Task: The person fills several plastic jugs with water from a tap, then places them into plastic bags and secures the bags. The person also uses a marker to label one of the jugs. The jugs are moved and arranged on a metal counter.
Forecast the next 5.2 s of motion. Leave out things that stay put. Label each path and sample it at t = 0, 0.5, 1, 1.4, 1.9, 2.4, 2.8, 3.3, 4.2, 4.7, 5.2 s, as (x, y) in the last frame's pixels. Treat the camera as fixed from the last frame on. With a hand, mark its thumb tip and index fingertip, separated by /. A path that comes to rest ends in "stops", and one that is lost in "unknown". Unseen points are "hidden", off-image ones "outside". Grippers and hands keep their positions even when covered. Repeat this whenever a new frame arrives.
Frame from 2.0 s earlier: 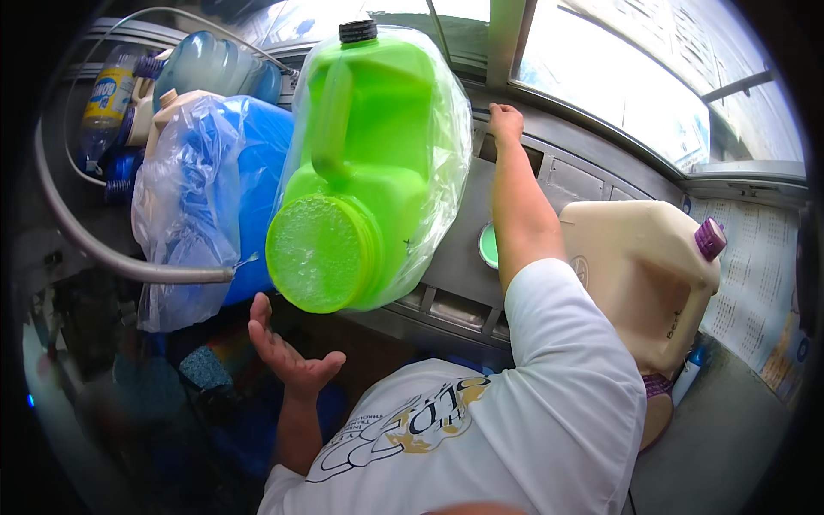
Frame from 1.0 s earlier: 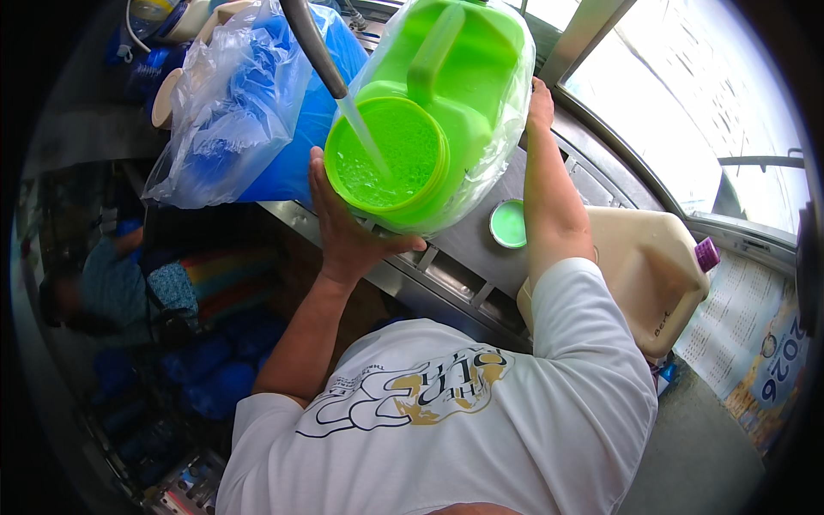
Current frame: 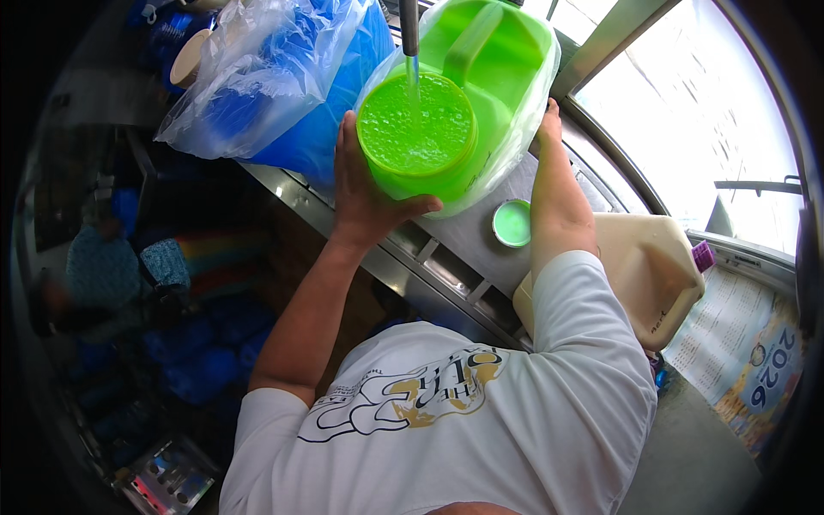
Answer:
bright green plastic jug: (457, 103) (457, 104) (455, 102) (457, 102) (456, 100) (451, 111) (449, 102) (449, 102) (443, 126) (454, 110) (452, 117)
round green jug lid: (514, 223) (514, 223) (514, 223) (514, 223) (514, 223) (513, 226) (415, 256) (176, 312) (279, 503) (369, 449) (357, 450)
left hand: (439, 215)/(346, 117) (440, 209)/(350, 116) (442, 212)/(351, 116) (441, 214)/(350, 118) (441, 216)/(353, 118) (436, 207)/(358, 120) (391, 229)/(403, 233) (289, 187)/(366, 189) (461, 176)/(490, 98) (456, 171)/(486, 94) (455, 170)/(491, 85)
right hand: (526, 106)/(552, 99) (526, 113)/(551, 102) (532, 108)/(550, 98) (528, 101)/(550, 97) (534, 121)/(553, 105) (530, 205)/(533, 203) (456, 242)/(471, 233) (328, 264)/(341, 194) (440, 319)/(519, 273) (462, 285)/(526, 240) (459, 276)/(526, 223)

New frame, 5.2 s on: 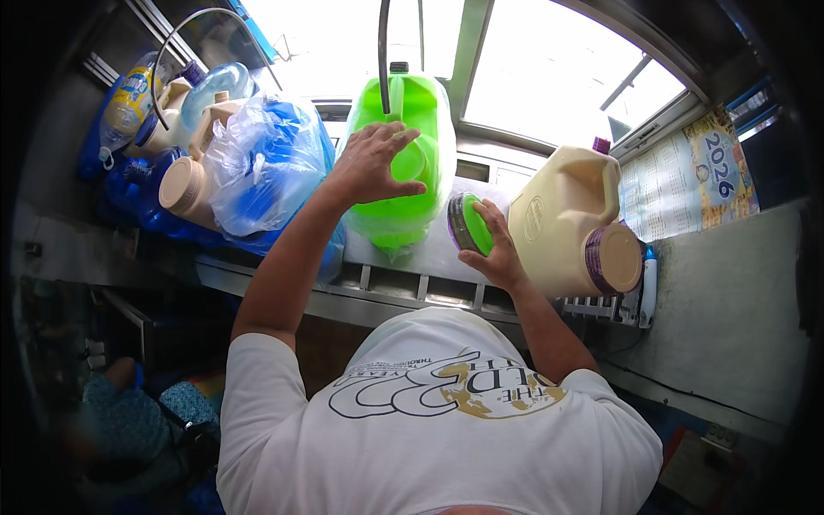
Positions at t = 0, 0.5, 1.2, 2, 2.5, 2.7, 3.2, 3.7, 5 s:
bright green plastic jug: (400, 161) (400, 160) (389, 165) (386, 157) (387, 150) (387, 151) (387, 149) (389, 150) (395, 160)
round green jug lid: (471, 224) (464, 215) (303, 201) (328, 169) (248, 154) (222, 172) (200, 173) (201, 189) (158, 227)
left hand: (419, 189)/(414, 130) (423, 203)/(417, 135) (371, 183)/(365, 136) (413, 204)/(371, 154) (412, 201)/(368, 158) (415, 202)/(371, 159) (417, 198)/(374, 131) (433, 195)/(359, 149) (384, 128)/(397, 114)
right hand: (457, 259)/(478, 204) (453, 251)/(474, 198) (382, 195)/(378, 140) (372, 171)/(377, 137) (371, 173)/(371, 138) (371, 168)/(380, 131) (384, 163)/(384, 132) (386, 174)/(366, 143) (398, 147)/(404, 126)

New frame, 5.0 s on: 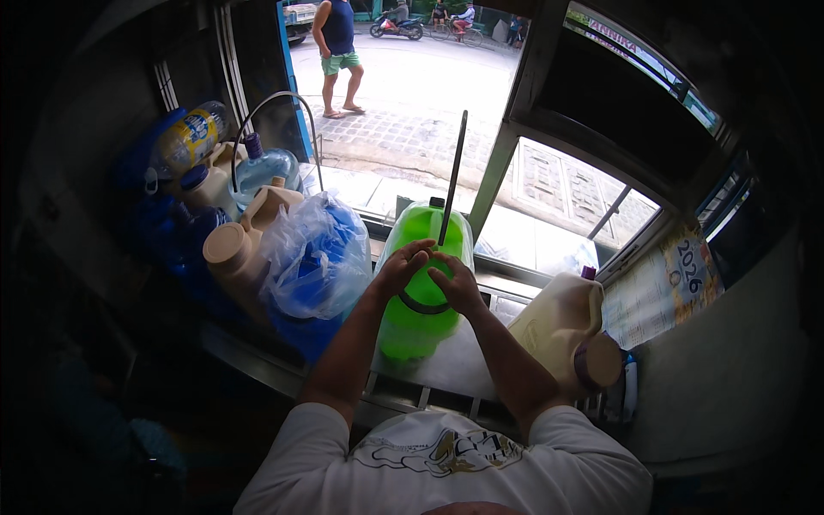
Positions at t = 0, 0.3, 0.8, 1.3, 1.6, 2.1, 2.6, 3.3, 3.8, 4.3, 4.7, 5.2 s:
left hand: (423, 256)/(431, 244) (425, 278)/(401, 251) (397, 254)/(407, 245) (402, 253)/(418, 246) (410, 273)/(397, 259) (432, 309)/(395, 269) (412, 256)/(390, 231) (428, 295)/(398, 255) (450, 283)/(419, 239) (431, 321)/(431, 260) (433, 322)/(441, 263) (434, 319)/(440, 262)
right hand: (431, 273)/(436, 256) (441, 250)/(444, 248) (442, 271)/(441, 260) (435, 271)/(445, 265) (427, 265)/(424, 256) (448, 269)/(446, 259) (441, 266)/(440, 254) (427, 269)/(427, 257) (449, 265)/(440, 259) (437, 280)/(444, 260) (437, 282)/(448, 258) (427, 280)/(443, 256)

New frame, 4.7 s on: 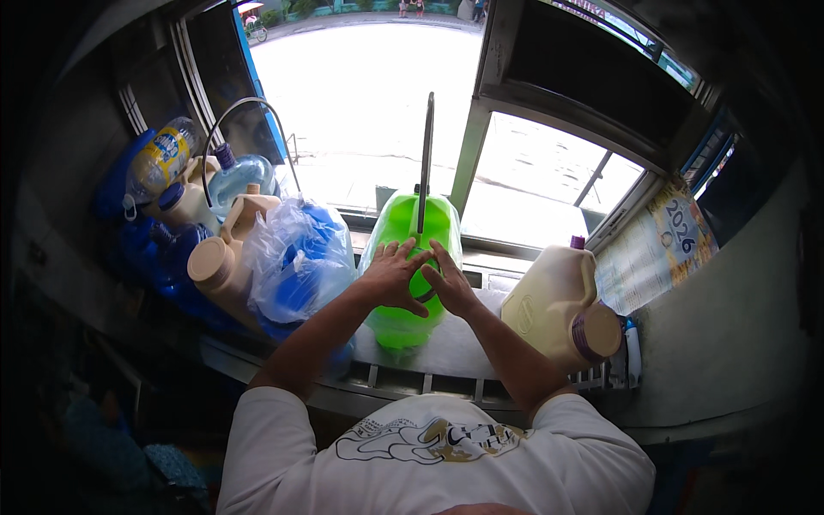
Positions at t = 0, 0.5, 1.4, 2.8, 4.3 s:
bright green plastic jug: (411, 270) (410, 273) (448, 315) (447, 330) (447, 330)
round green jug lid: (417, 276) (411, 278) (420, 304) (410, 310) (410, 310)
clear plastic bag: (408, 315) (408, 315) (450, 318) (447, 325) (440, 317)
left hand: (424, 309)/(425, 249) (424, 306)/(423, 247) (428, 336)/(435, 278) (354, 286)/(352, 279) (345, 305)/(348, 293)
right hand: (422, 269)/(431, 242) (411, 268)/(426, 241) (520, 252)/(524, 245) (560, 275)/(563, 272) (586, 241)/(594, 222)

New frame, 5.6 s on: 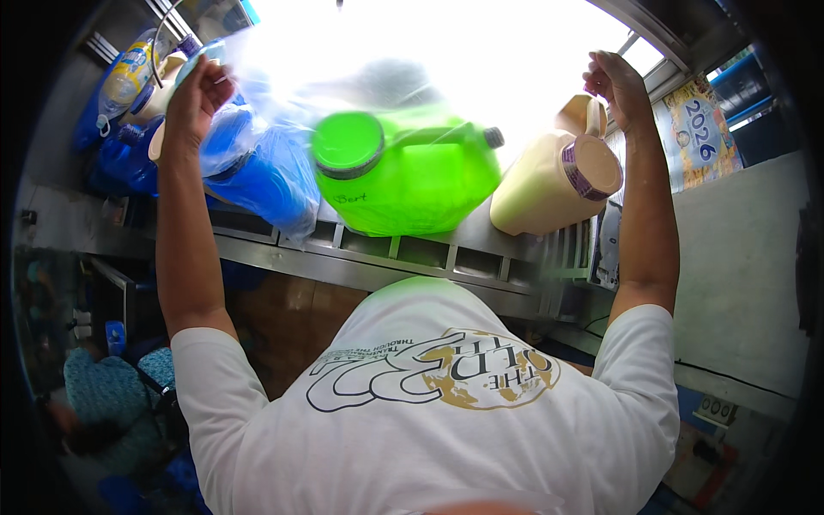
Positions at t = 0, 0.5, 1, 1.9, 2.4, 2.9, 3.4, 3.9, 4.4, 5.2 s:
clear plastic bag: (399, 122) (406, 119) (410, 115) (410, 151) stops
left hand: (204, 59)/(215, 64) (243, 64)/(251, 66) (212, 57)/(223, 61) (304, 131)/(303, 124) (308, 128)/(300, 143) (291, 106)/(316, 110) (300, 119)/(317, 101) (317, 120)/(312, 140) (308, 116)/(310, 136) (288, 126)/(272, 140)
right hand: (596, 52)/(590, 55) (599, 49)/(595, 52) (592, 29)/(603, 55) (523, 116)/(520, 106) (532, 130)/(541, 137) (534, 108)/(513, 105) (520, 119)/(509, 102) (508, 129)/(519, 144) (515, 124)/(519, 140) (545, 120)/(557, 121)

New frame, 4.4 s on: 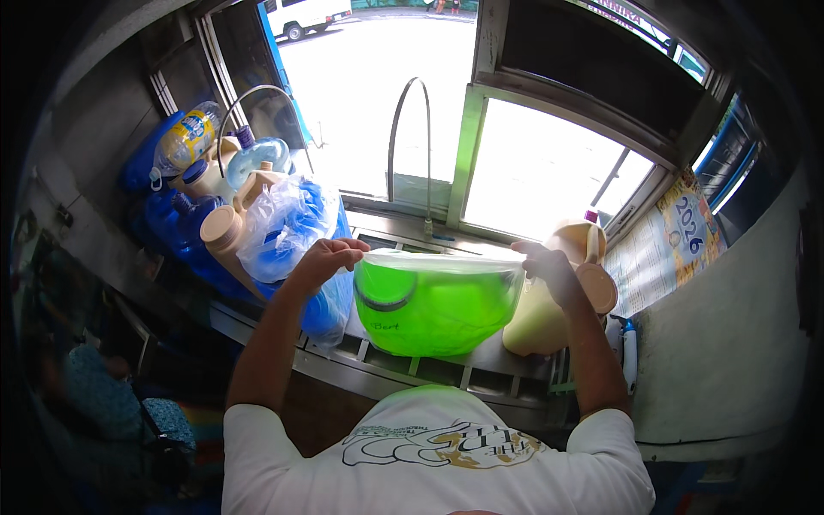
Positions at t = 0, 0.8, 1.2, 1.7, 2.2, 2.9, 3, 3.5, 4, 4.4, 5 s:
left hand: (357, 251)/(356, 267) (340, 258)/(324, 265) (347, 234)/(353, 210) (353, 224)/(344, 245) (456, 254)/(463, 229) (448, 254)/(451, 248) (446, 251)/(447, 247) (442, 249)/(443, 250) (470, 257)/(461, 265) (457, 243)/(441, 261) (431, 255)/(434, 258)
right hand: (524, 264)/(527, 278) (548, 260)/(558, 258) (546, 244)/(545, 251) (557, 245)/(550, 251) (449, 266)/(450, 254) (462, 230)/(464, 241) (462, 240)/(468, 241) (454, 280)/(461, 280) (465, 283)/(474, 286) (463, 303)/(472, 304) (444, 277)/(444, 270)

